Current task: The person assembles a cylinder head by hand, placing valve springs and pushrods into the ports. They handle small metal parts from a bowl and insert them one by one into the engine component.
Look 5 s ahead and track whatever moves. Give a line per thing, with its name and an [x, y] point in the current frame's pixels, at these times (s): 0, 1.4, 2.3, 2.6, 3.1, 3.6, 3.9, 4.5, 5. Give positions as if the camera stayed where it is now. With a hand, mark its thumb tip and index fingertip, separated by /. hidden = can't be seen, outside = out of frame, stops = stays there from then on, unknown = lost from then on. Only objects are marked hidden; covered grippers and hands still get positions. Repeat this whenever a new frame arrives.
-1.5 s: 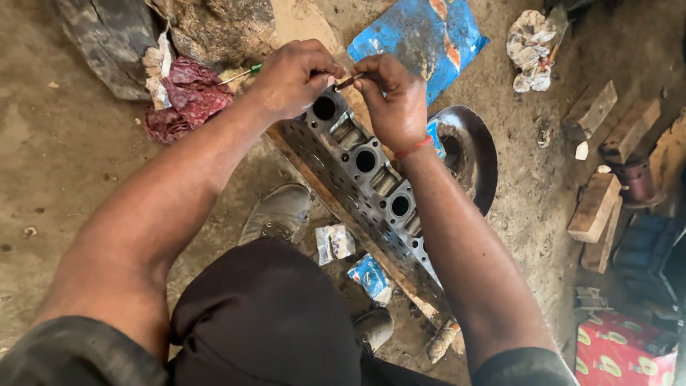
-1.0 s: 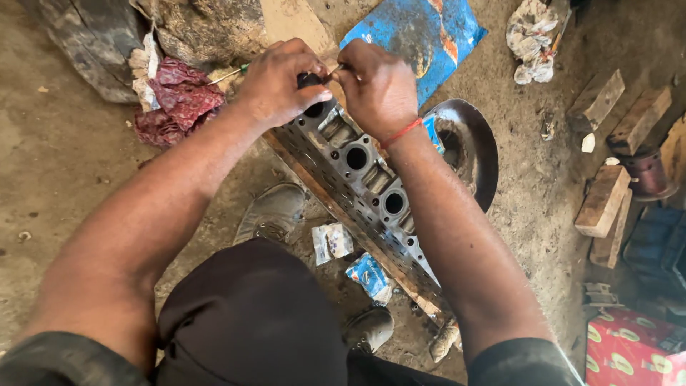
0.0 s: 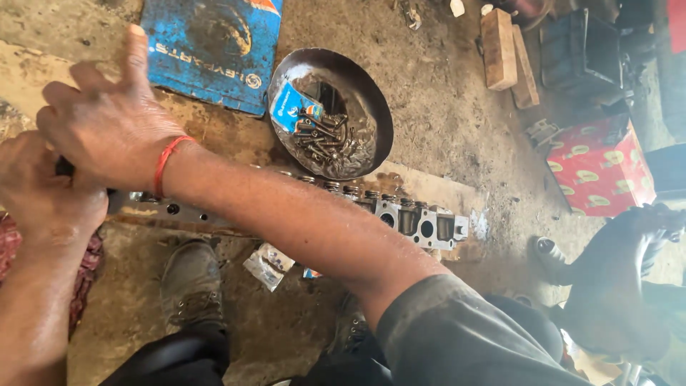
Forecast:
metal stud with nut: hidden [277, 111] [82, 205] [78, 209] hidden hidden hidden hidden hidden
dark navy cloth: [64, 167] [52, 223] outside stops
left hand: [103, 158]/[72, 172] outside [122, 200]/[99, 192] [129, 177]/[98, 178] [120, 192]/[94, 184] [107, 209]/[94, 208] [101, 211]/[78, 223] [109, 212]/[72, 199] [100, 203]/[77, 195]
right hand: [55, 144]/[61, 120] [284, 108]/[283, 100] [103, 199]/[89, 193] [89, 209]/[69, 199] [69, 207]/[97, 177] [86, 216]/[106, 181] [54, 226]/[96, 183] [69, 219]/[78, 194] [326, 129]/[326, 122]

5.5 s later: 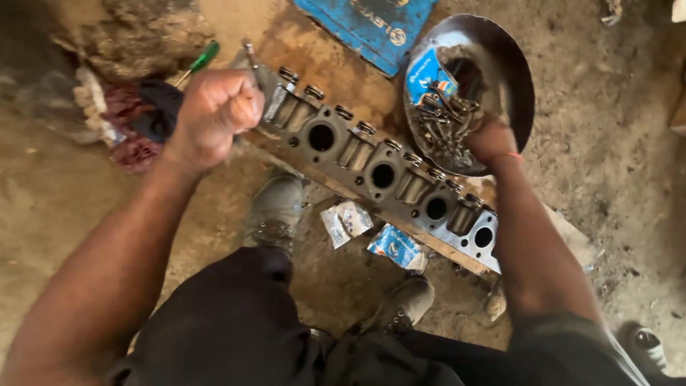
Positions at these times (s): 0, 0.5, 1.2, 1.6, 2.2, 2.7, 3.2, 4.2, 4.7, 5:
dark metal stud: hidden [371, 90] [329, 110] [344, 103] [340, 94] [325, 108] [326, 107] [325, 99] hidden hidden
left hand: [249, 105]/[251, 110] [267, 86]/[257, 91] [264, 102]/[250, 89] [268, 112]/[259, 84] [277, 101]/[255, 94] [276, 104]/[240, 92] [237, 100]/[240, 73] [324, 126]/[325, 94] [372, 129]/[350, 87] [370, 101]/[331, 117]
right hand: [460, 132]/[474, 113] [368, 92]/[371, 68] [338, 100]/[346, 99] [330, 112]/[349, 101] [365, 101]/[365, 88] [347, 98]/[340, 99] [329, 97]/[359, 88] [336, 98]/[363, 90] [403, 85]/[412, 77] [479, 105]/[486, 114]

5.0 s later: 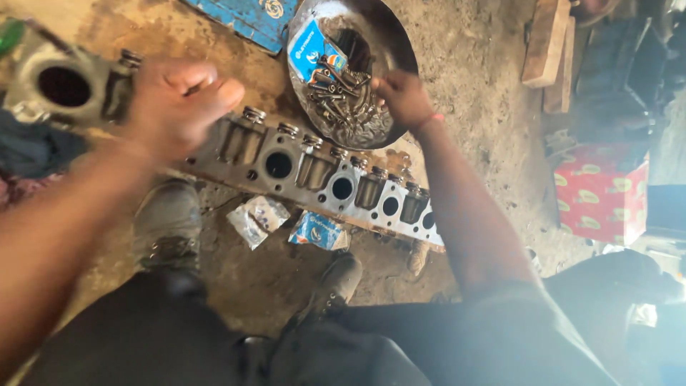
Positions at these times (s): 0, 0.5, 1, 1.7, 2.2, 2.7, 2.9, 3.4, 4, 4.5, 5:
dark metal stud: hidden hidden hidden [207, 145] hidden hidden hidden [463, 213] [447, 200] [447, 203] [440, 194]
left hand: [237, 86]/[195, 109] [234, 123]/[191, 115] [239, 132]/[207, 98] [176, 154]/[188, 139] [204, 167]/[191, 143] [202, 166]/[192, 152] [197, 155]/[184, 146] [165, 134]/[151, 124] [162, 152]/[142, 145] [180, 149]/[160, 151] [198, 152]/[176, 154]
right hand: [366, 78]/[374, 87] [327, 66]/[332, 61] [344, 56]/[341, 30] [215, 149]/[208, 141] [187, 175]/[174, 160] [313, 148]/[321, 136] [462, 173]/[469, 162] [475, 220]/[480, 216] [458, 201]/[462, 197] [453, 204]/[459, 204] [448, 190]/[454, 207]

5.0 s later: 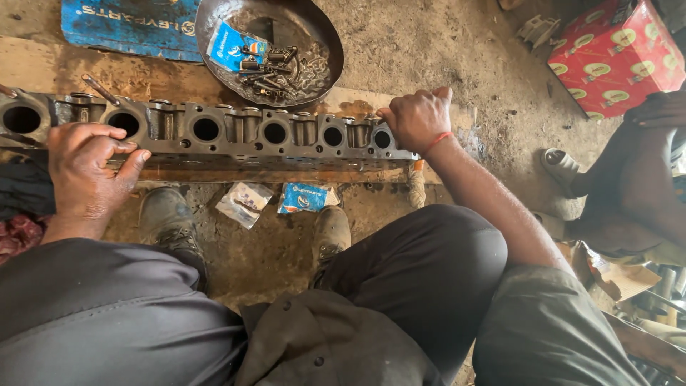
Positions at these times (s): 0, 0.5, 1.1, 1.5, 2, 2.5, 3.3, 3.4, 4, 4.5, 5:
dark metal stud: hidden hidden hidden hidden hidden hidden hidden hidden hidden [421, 144] [395, 158]
left hand: [146, 151]/[126, 155] [145, 152]/[126, 155] [142, 155]/[126, 156] [146, 151]/[127, 156] [147, 153]/[131, 155] [150, 153]/[132, 156] [156, 163]/[138, 161] [156, 170]/[136, 164] [156, 170]/[139, 169] [157, 154]/[144, 152] [149, 145]/[137, 145]
right hand: [380, 108]/[398, 124] [384, 110]/[393, 108] [379, 118]/[399, 114] [381, 117]/[398, 118] [384, 111]/[398, 113] [386, 127]/[387, 118] [359, 97]/[369, 99] [309, 64]/[313, 61] [309, 48]/[313, 34] [431, 141]/[430, 134] [414, 155]/[409, 152]

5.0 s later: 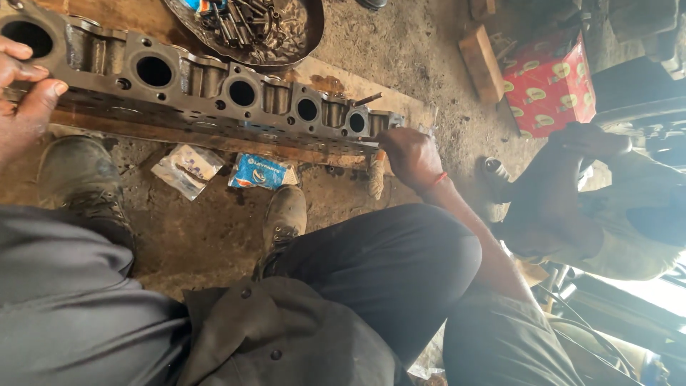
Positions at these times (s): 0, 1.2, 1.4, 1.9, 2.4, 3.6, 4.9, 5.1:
left hand: [65, 75]/[46, 72] [71, 79]/[50, 71] [70, 78]/[51, 70] [56, 88]/[28, 83] [63, 92]/[35, 84] [65, 93]/[40, 84] [74, 104]/[46, 95] [77, 103]/[48, 96]
right hand: [387, 143]/[382, 140] [370, 138]/[386, 133] [368, 132]/[386, 135] [373, 127]/[389, 127] [372, 135]/[393, 139] [369, 137]/[390, 132] [297, 44]/[298, 31] [239, 33]/[227, 19]

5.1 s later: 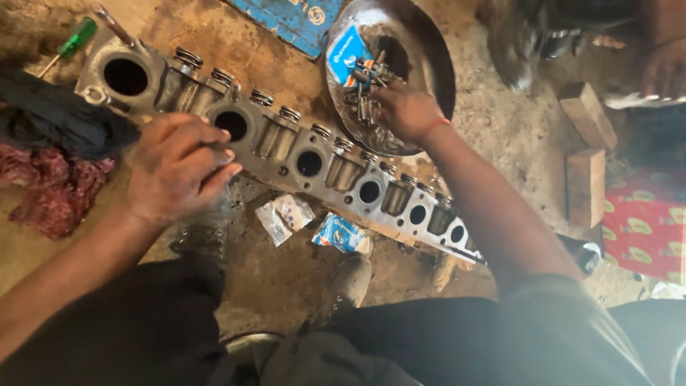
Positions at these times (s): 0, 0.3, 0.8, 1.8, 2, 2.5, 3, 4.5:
dark metal stud: hidden hidden hidden hidden hidden hidden [481, 200] [437, 190]
left hand: [240, 165]/[223, 157] [229, 171]/[221, 168] [224, 167]/[216, 167] [224, 166]/[217, 164] [225, 166]/[217, 167] [226, 166]/[215, 165] [217, 144]/[206, 147] [227, 140]/[216, 149]
right hand: [377, 113]/[370, 98] [366, 116]/[367, 101] [380, 121]/[386, 112] [404, 113]/[398, 106] [376, 125]/[375, 110] [381, 133]/[379, 102] [479, 214]/[491, 174] [440, 195]/[441, 188]

